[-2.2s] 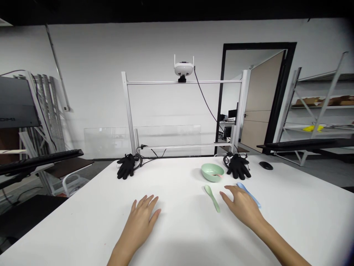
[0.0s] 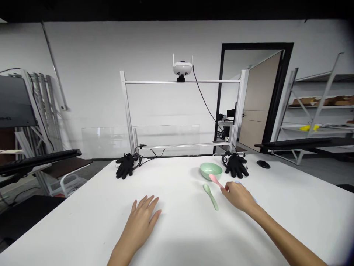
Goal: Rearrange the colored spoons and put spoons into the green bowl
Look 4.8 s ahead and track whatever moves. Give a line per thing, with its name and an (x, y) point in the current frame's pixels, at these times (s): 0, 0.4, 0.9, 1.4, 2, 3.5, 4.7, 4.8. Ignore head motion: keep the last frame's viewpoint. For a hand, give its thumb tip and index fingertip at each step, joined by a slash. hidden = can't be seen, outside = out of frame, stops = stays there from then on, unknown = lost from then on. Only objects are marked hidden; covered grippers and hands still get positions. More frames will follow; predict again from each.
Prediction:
pink spoon: (218, 183) (218, 189) (217, 193) stops
green spoon: (211, 197) (211, 197) (211, 197) (211, 197) (211, 197) (229, 191) stops
right hand: (224, 188)/(227, 194) (224, 194)/(227, 201) (220, 196)/(224, 202) (220, 196)/(223, 202) (215, 188)/(222, 199) (233, 193)/(234, 194) stops

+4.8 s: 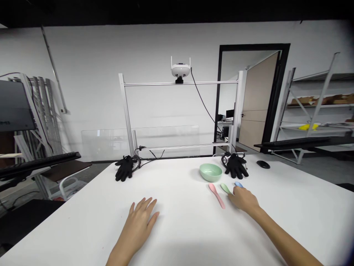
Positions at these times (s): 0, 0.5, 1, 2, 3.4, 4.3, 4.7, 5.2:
pink spoon: (217, 195) (217, 195) (217, 195) (217, 195) (216, 192) (216, 192) (214, 178) (212, 170)
right hand: (232, 193)/(235, 197) (225, 188)/(227, 186) (224, 195)/(223, 187) (224, 196)/(223, 191) (218, 195)/(222, 198) (220, 194)/(223, 199) (218, 182)/(221, 187) (215, 171)/(218, 173)

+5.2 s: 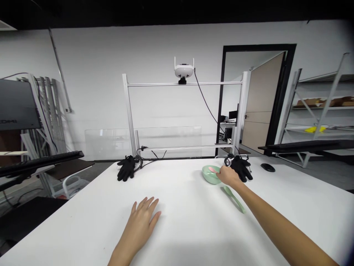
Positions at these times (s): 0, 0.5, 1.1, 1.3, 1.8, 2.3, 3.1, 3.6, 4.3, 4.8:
pink spoon: (215, 172) (216, 174) (216, 177) (216, 177) (216, 177) (216, 177) (216, 177) (214, 176) (218, 172) (235, 185)

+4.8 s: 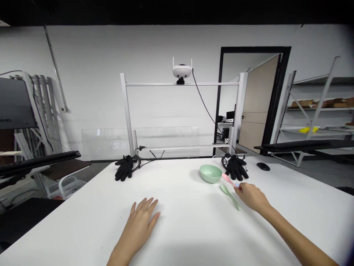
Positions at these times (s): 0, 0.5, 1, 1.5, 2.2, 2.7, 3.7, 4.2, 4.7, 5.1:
pink spoon: (232, 183) (237, 193) (237, 194) (239, 192) stops
green spoon: (230, 197) (230, 197) (230, 197) (230, 197) (227, 193) (214, 196) (213, 197) stops
right hand: (237, 188)/(241, 196) (241, 197)/(244, 203) (241, 200)/(244, 206) (232, 188)/(238, 198) (230, 196)/(229, 195) (218, 198)/(219, 200) (215, 199)/(216, 201) (211, 197)/(216, 202) (218, 197)/(219, 189) (223, 202)/(224, 193)

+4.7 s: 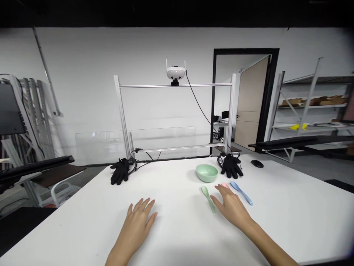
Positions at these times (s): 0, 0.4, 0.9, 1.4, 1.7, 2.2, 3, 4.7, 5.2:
right hand: (214, 196)/(215, 188) (219, 200)/(219, 192) (218, 200)/(218, 193) (218, 201)/(218, 193) (218, 201)/(218, 194) (223, 194)/(223, 189) (235, 195)/(235, 196) unknown

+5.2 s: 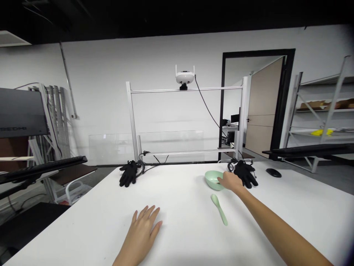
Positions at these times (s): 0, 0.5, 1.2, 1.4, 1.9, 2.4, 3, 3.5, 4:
pink spoon: hidden (222, 184) (222, 184) (222, 184) hidden hidden (234, 177) (245, 199) (244, 201)
right hand: (219, 178)/(224, 179) (225, 194)/(223, 186) (228, 206)/(229, 198) (225, 193)/(225, 189) (219, 180)/(222, 178) (218, 183)/(221, 178) (239, 182)/(243, 187) (251, 203)/(253, 208) (251, 205)/(250, 203)

